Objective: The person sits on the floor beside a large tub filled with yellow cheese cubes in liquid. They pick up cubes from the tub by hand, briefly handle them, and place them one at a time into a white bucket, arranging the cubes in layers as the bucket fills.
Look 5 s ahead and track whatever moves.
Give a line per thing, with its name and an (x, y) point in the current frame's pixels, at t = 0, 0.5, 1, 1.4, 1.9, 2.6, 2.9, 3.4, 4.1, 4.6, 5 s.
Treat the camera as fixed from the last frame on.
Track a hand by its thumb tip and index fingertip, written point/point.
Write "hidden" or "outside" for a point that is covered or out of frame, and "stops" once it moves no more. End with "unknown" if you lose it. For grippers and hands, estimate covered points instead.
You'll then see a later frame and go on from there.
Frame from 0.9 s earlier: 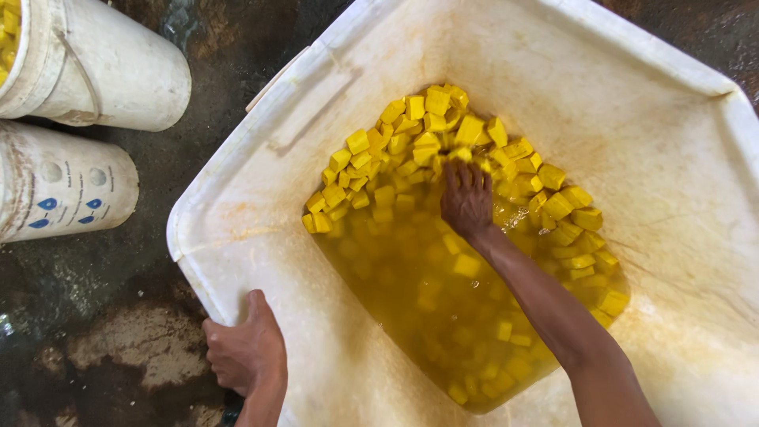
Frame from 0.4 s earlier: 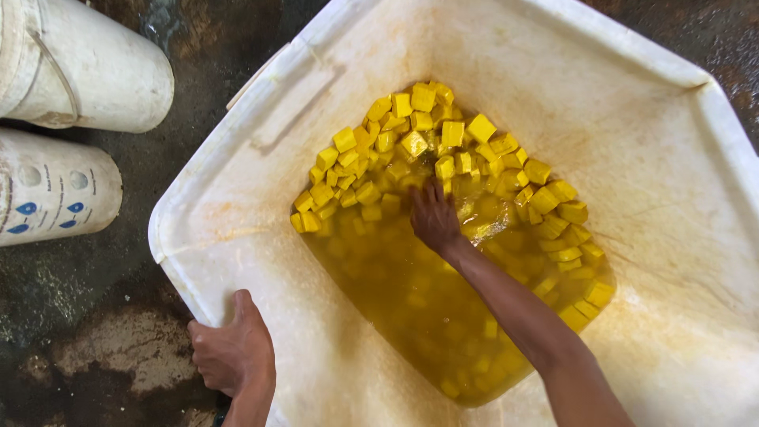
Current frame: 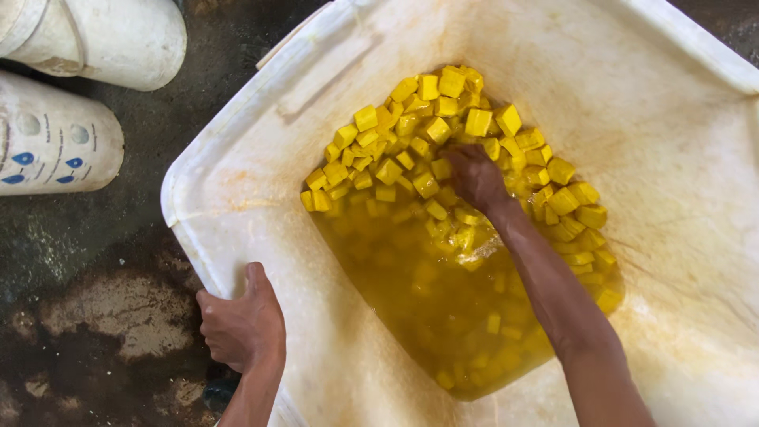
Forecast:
bunch of yellow cheese cubes: hidden hidden (406, 173) (395, 163) (374, 192) (373, 196) (387, 200) (381, 207) outside outside outside
left hand: (258, 267)/(226, 297) (255, 267)/(233, 296) (259, 264)/(238, 292) (259, 263)/(242, 291) (258, 259)/(240, 288) (261, 258)/(245, 286) (261, 257)/(245, 284) (263, 257)/(248, 284) outside/(317, 390) outside outside
right hand: (452, 176)/(445, 162) (423, 193)/(425, 172) (402, 181)/(410, 158) (389, 176)/(396, 144) (372, 209)/(373, 168) (355, 209)/(384, 173) (364, 204)/(401, 182) (362, 210)/(393, 188) outside outside outside

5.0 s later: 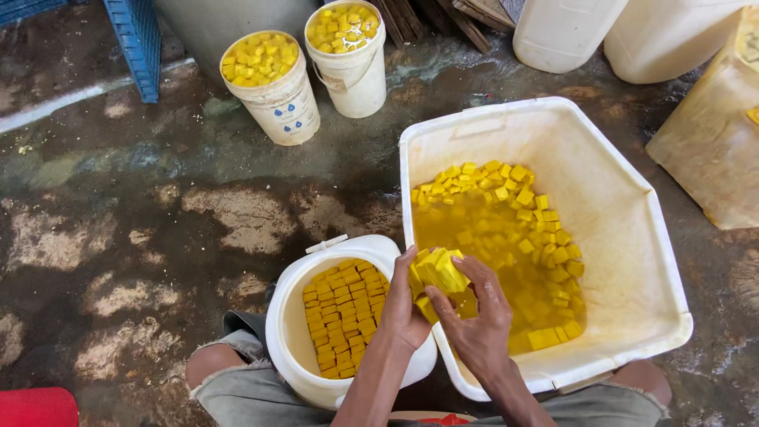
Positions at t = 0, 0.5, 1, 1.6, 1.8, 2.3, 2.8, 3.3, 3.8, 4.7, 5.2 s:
bunch of yellow cheese cubes: (439, 275) (451, 247) (481, 258) (472, 257) (461, 276) (497, 279) (404, 275) (410, 296) (406, 297) (410, 322) (424, 299)
left hand: (409, 248)/(438, 249) (410, 224)/(448, 218) (408, 228)/(439, 236) (408, 238)/(449, 241) (414, 247)/(467, 258) (381, 291)/(435, 302) (369, 279)/(394, 264) (390, 300)/(408, 279) (381, 298)/(399, 280) (399, 330)/(409, 298) (398, 334)/(395, 299)
right hand: (435, 291)/(461, 261) (431, 268)/(469, 227) (464, 280)/(509, 223) (451, 290)/(496, 225) (447, 315)/(467, 253) (499, 303)/(492, 236) (398, 326)/(407, 237) (427, 310)/(421, 260) (414, 334)/(406, 268) (422, 362)/(411, 308) (453, 307)/(457, 249)

